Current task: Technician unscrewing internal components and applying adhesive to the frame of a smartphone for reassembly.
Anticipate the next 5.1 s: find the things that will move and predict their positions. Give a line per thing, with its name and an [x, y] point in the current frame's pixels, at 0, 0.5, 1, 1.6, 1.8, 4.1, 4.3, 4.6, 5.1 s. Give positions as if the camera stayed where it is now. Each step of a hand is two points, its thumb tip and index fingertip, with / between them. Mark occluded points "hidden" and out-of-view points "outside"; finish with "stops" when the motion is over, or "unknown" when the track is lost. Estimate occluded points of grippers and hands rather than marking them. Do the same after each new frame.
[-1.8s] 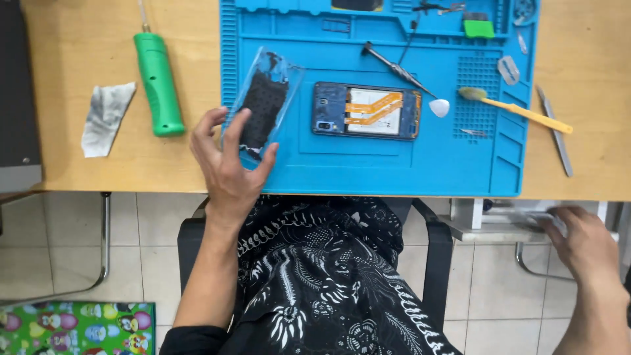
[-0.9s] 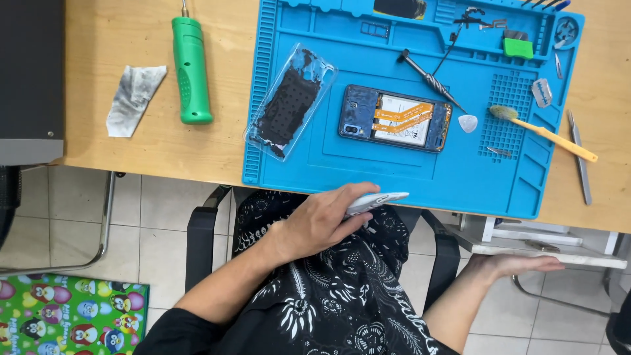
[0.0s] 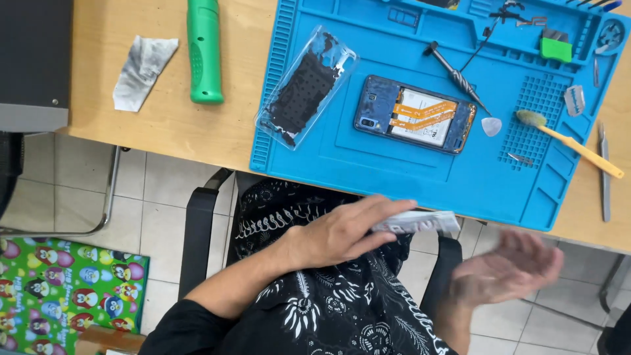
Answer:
white B-7000 glue tube: [414, 223] [429, 235] [427, 240] [543, 260] [539, 250] [158, 93] [158, 97] [159, 99] [237, 138]
small white glue cap with pin: hidden [375, 218] [378, 223] [294, 84] [302, 71] [300, 84] stops
left hand: [391, 237]/[410, 204] [381, 220]/[386, 214] [386, 216]/[365, 227] [293, 91]/[287, 78] [335, 110]/[323, 74] [142, 94]/[122, 80] [148, 98]/[129, 85] [149, 102]/[128, 87] [246, 153]/[204, 120]
right hand: [526, 278]/[546, 251] [457, 245]/[443, 223] [470, 247]/[450, 229] [569, 263]/[548, 254] [567, 257]/[542, 250] unknown

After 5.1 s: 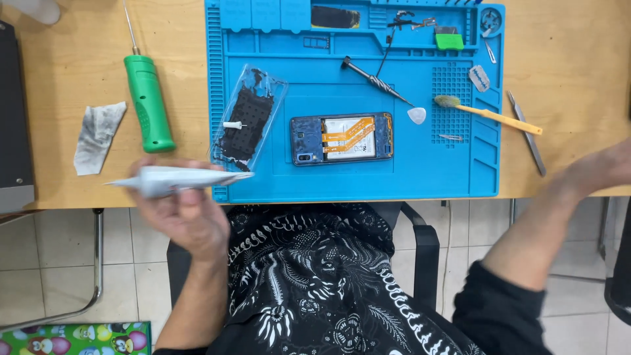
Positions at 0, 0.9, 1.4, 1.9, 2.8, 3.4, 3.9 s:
white B-7000 glue tube: [182, 179] [476, 151] [456, 174] [420, 202] [385, 205] [381, 208] [379, 221]
opened blue smartphone: [342, 139] [348, 138] [329, 152] stops
left hand: [192, 190]/[150, 170] [344, 174]/[339, 116] [353, 181]/[354, 147] [356, 184]/[360, 177] [271, 146]/[280, 150] [315, 179]/[317, 184] [311, 197]/[312, 196]
right hand: [628, 139]/[613, 152] [495, 165]/[499, 149] [479, 180]/[469, 160] [432, 215]/[434, 182] [416, 219]/[391, 188] [413, 220]/[383, 194] [400, 242]/[386, 210]

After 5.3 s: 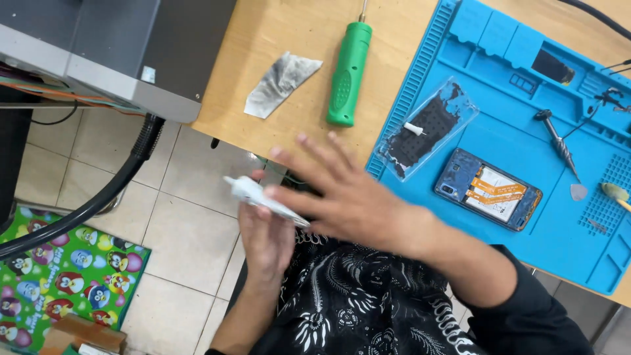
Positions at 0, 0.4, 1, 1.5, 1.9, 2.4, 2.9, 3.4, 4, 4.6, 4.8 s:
white B-7000 glue tube: [264, 199] [256, 187] [358, 208] [439, 226] [454, 225] [460, 222] [459, 228] [456, 228] [451, 230] [460, 228] [459, 229]
green rotary tool with metal rod: [349, 74] [346, 76] [501, 249] [523, 265] [525, 262] [520, 262] [520, 264] [520, 264] [522, 267] [527, 271] [526, 271]
left hand: [262, 207]/[266, 177] [282, 194]/[276, 159] [377, 220]/[372, 178] [461, 241]/[457, 194] [471, 229]/[472, 191] [475, 226]/[475, 188] [479, 247]/[480, 197] [475, 245]/[477, 198] [470, 248]/[475, 204] [469, 239]/[476, 210] [465, 238]/[476, 210]
right hand: [303, 217]/[280, 177] [341, 48]/[363, 34] [474, 264]/[500, 219] [485, 271]/[523, 230] [488, 263]/[526, 229] [484, 263]/[517, 230] [484, 266]/[521, 232] [486, 266]/[521, 232] [488, 266]/[523, 236] stops

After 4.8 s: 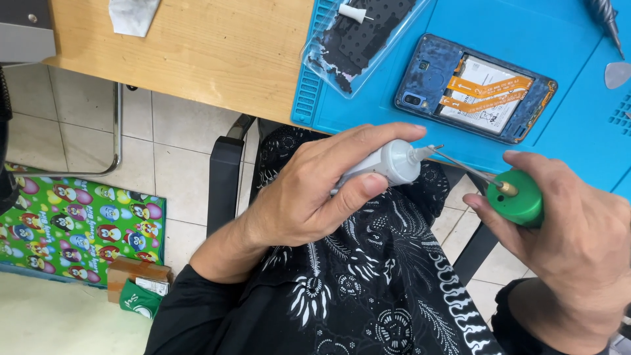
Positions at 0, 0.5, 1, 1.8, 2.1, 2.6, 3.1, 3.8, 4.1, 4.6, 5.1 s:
white B-7000 glue tube: [380, 166] [371, 174] [364, 167] [369, 159] [368, 155] [363, 150] [364, 155] [364, 158] [372, 159] [366, 164] [370, 161]
green rotary tool with metal rod: [517, 198] [512, 197] [512, 197] [492, 202] [493, 202] [491, 201] [494, 200] [500, 206] [497, 208] [518, 202] [514, 201]
left hand: [379, 181]/[413, 133] [383, 193]/[403, 147] [389, 196]/[407, 126] [402, 184]/[404, 113] [405, 176]/[402, 111] [400, 171]/[395, 101] [399, 175]/[403, 107] [372, 183]/[397, 132] [363, 171]/[411, 138] [397, 192]/[393, 135] [405, 182]/[393, 128]
right hand: [467, 198]/[519, 155] [462, 198]/[515, 157] [463, 198]/[514, 154] [448, 203]/[494, 164] [449, 202]/[493, 163] [448, 200]/[491, 163] [450, 197]/[492, 161] [454, 205]/[499, 166] [451, 208]/[495, 170] [473, 198]/[519, 158] [470, 197]/[513, 159]

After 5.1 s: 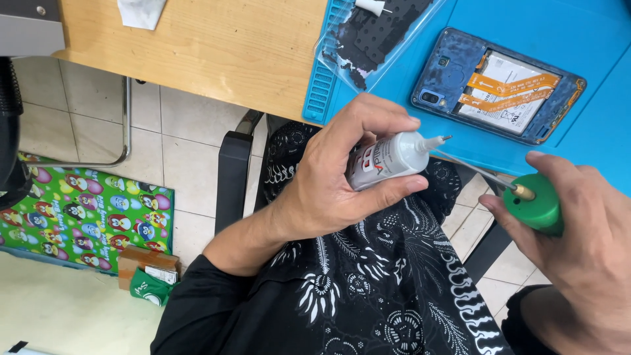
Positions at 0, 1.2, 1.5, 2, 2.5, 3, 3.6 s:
white B-7000 glue tube: [386, 161] [381, 201] [379, 194] [383, 196] [386, 195] [242, 1] [215, 40]
green rotary tool with metal rod: [534, 203] [537, 206] [526, 207] [534, 206] [536, 208] [508, 184] [428, 211]
left hand: [422, 183]/[412, 126] [377, 165]/[432, 149] [370, 157]/[420, 138] [375, 162]/[420, 139] [380, 169]/[423, 138] [264, 12]/outside [256, 202]/[239, 211]
right hand: [486, 197]/[535, 159] [486, 207]/[539, 162] [478, 205]/[524, 165] [482, 204]/[535, 163] [488, 206]/[539, 163] [465, 199]/[501, 147] [390, 238]/[393, 181]

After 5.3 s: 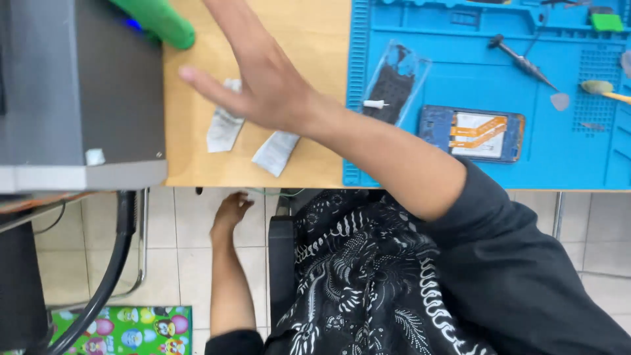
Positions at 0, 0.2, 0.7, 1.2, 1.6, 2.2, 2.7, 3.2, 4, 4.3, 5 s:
white B-7000 glue tube: [276, 150] [276, 150] [276, 150] [292, 130] [549, 195] [615, 106] [599, 102] stops
left hand: [252, 200]/[246, 193] [237, 227]/[234, 222] [370, 125]/[372, 104] [322, 127]/[308, 106] [541, 212]/[548, 183] [394, 134]/[386, 125] stops

